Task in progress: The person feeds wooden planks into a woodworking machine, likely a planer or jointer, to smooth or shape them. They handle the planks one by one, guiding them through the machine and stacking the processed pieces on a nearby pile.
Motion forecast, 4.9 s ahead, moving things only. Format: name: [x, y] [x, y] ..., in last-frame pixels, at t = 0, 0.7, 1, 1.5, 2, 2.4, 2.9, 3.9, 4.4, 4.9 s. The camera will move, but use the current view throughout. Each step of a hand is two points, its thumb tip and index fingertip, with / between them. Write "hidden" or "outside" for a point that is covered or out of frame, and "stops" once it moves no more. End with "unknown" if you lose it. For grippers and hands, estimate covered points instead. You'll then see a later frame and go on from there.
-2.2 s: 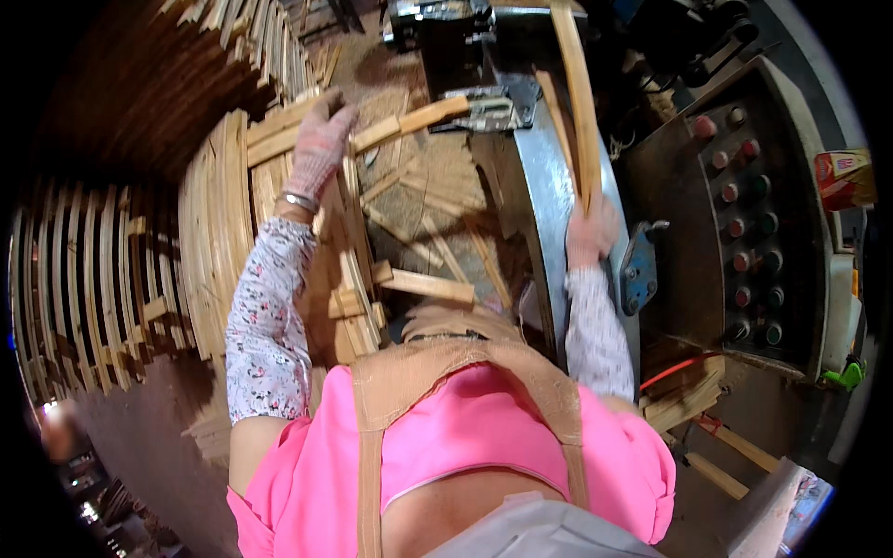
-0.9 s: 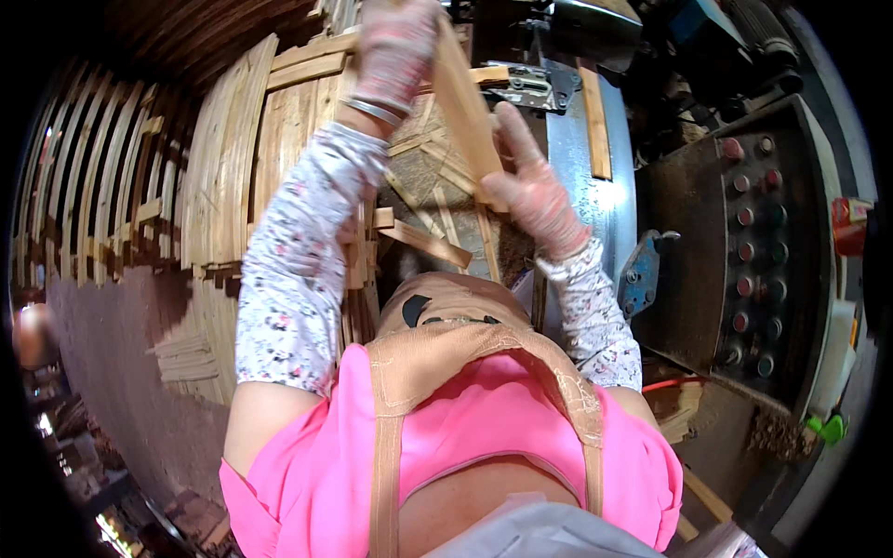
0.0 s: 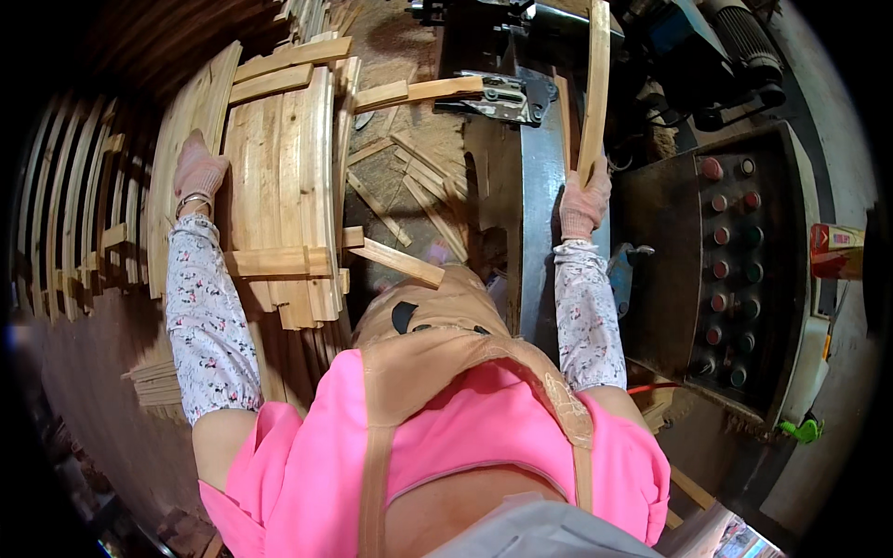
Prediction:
light wooden plank: [594, 91] [571, 157] [570, 126] [563, 107] [563, 107] [563, 107] hidden hidden hidden hidden
light wooden plank: [209, 126] [205, 135] [232, 84] [525, 108] [591, 110] [581, 228] [571, 143] [568, 128] stops
light wooden plank: hidden hidden hidden hidden hidden [180, 141] [272, 93] [602, 102] [578, 152] [599, 103]
left hand: [216, 157]/[196, 133] [213, 162]/[195, 139] [249, 96]/[226, 101] [539, 136]/[522, 113] [424, 107]/[419, 75] [219, 141]/[196, 119] [299, 96]/[288, 77] [434, 118]/[432, 99] [207, 130]/[188, 112] [193, 178]/[174, 151]
right hand: [571, 174]/[594, 161] [566, 245]/[570, 239] [556, 178]/[565, 166] [515, 252]/[552, 220] [575, 201]/[598, 187] [552, 330]/[576, 317] [567, 221]/[572, 210] [567, 214]/[591, 200] [554, 256]/[580, 237] [571, 197]/[598, 185]

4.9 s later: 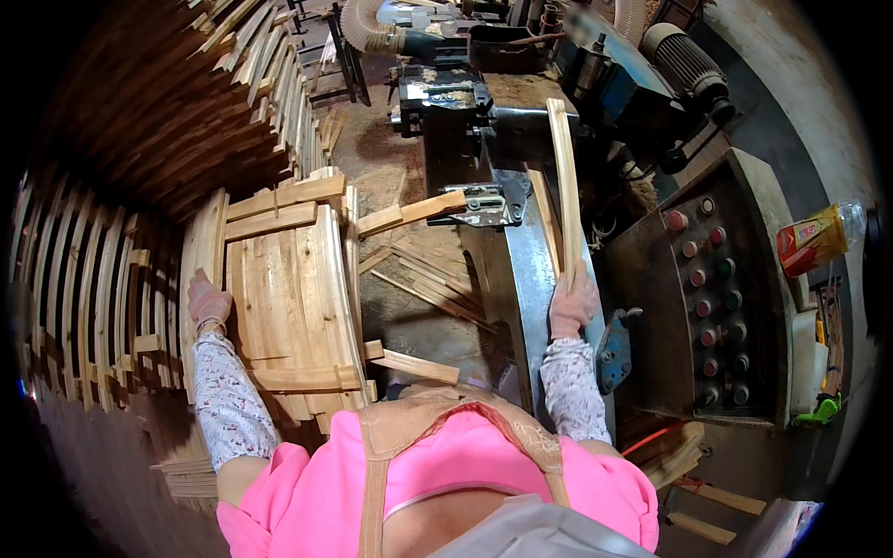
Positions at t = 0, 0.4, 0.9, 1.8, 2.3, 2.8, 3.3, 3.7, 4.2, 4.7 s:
light wooden plank: [567, 191] [551, 250] [551, 232] [536, 237] [536, 237] hidden hidden hidden hidden hidden
light wooden plank: [209, 272] [209, 272] [229, 196] [571, 283] [562, 231] [556, 250] [546, 218] [546, 218] hidden hidden
light wooden plank: hidden hidden hidden hidden hidden [216, 245] [419, 151] [563, 313] [561, 172] [562, 286]
left hand: [220, 298]/[199, 271] [220, 299]/[199, 272] [242, 225]/[232, 216] [422, 223]/[415, 202] [261, 210]/[234, 185] [223, 272]/[207, 250] [433, 153]/[437, 151] [423, 216]/[412, 196] [299, 187]/[277, 167] [215, 311]/[189, 292]
right hand: [562, 280]/[583, 263] [555, 341]/[573, 322] [554, 305]/[559, 294] [559, 380]/[584, 364] [560, 329]/[580, 309] [563, 329]/[575, 312] [458, 295]/[477, 243] [557, 408]/[578, 391] [557, 265]/[578, 249] [565, 373]/[585, 357]

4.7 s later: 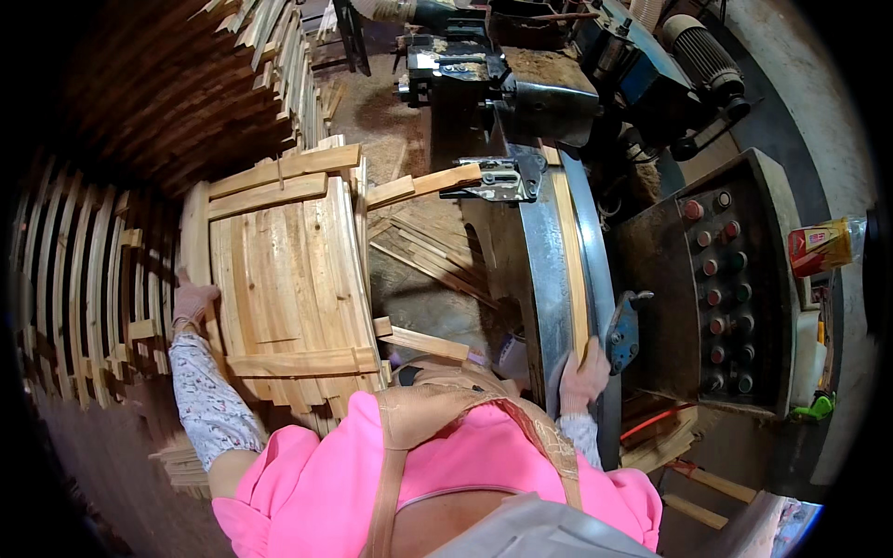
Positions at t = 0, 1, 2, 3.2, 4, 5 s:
light wooden plank: [573, 265] [563, 160] hidden hidden hidden hidden
light wooden plank: [198, 272] [576, 288] [571, 257] [567, 226] [550, 151] hidden
light wooden plank: [188, 272] [476, 200] [417, 185] [599, 211] [573, 262] [565, 160]
flat wooden slat: [285, 169] [285, 169] [285, 169] [285, 169] [286, 176] [519, 146]
flat wooden slat: [268, 195] [268, 195] [268, 195] [268, 195] [263, 195] [488, 129]
left hand: [213, 291]/[184, 271] [486, 191]/[492, 176] [430, 171]/[430, 178] [421, 187]/[410, 156] [264, 204]/[265, 168] [492, 73]/[485, 73]
right hand: [574, 352]/[594, 337] [566, 372]/[589, 355] [569, 345]/[588, 330] [574, 313]/[598, 299] [573, 348]/[592, 331] [516, 256]/[522, 227]

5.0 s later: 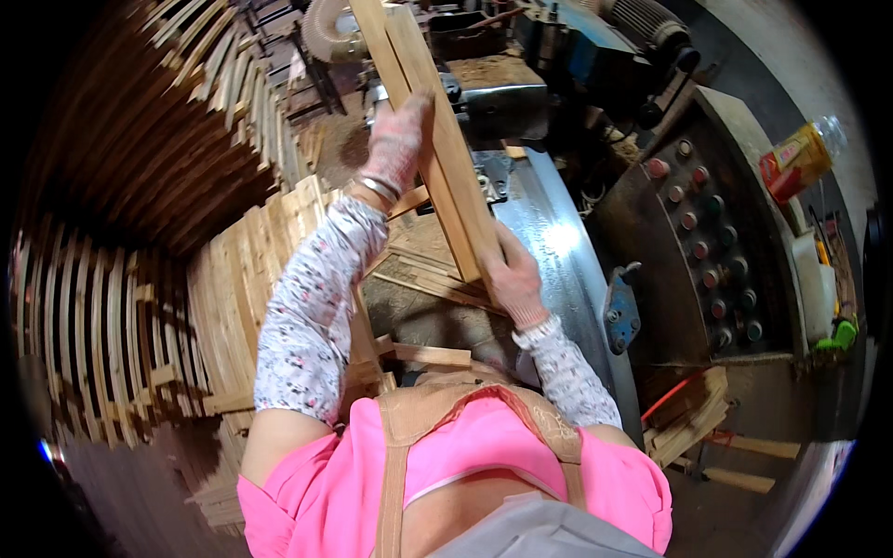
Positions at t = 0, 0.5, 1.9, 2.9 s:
flat wooden slat: [446, 146] [542, 208] [517, 173] hidden
flat wooden slat: [416, 139] [405, 190] [331, 283] [542, 201]
left hand: [424, 89]/[422, 91] [395, 150]/[394, 160] [353, 304]/[368, 274] [351, 290]/[319, 244]
right hand: [487, 252]/[488, 225] [540, 230]/[539, 222] [451, 317]/[434, 275] [558, 296]/[576, 276]

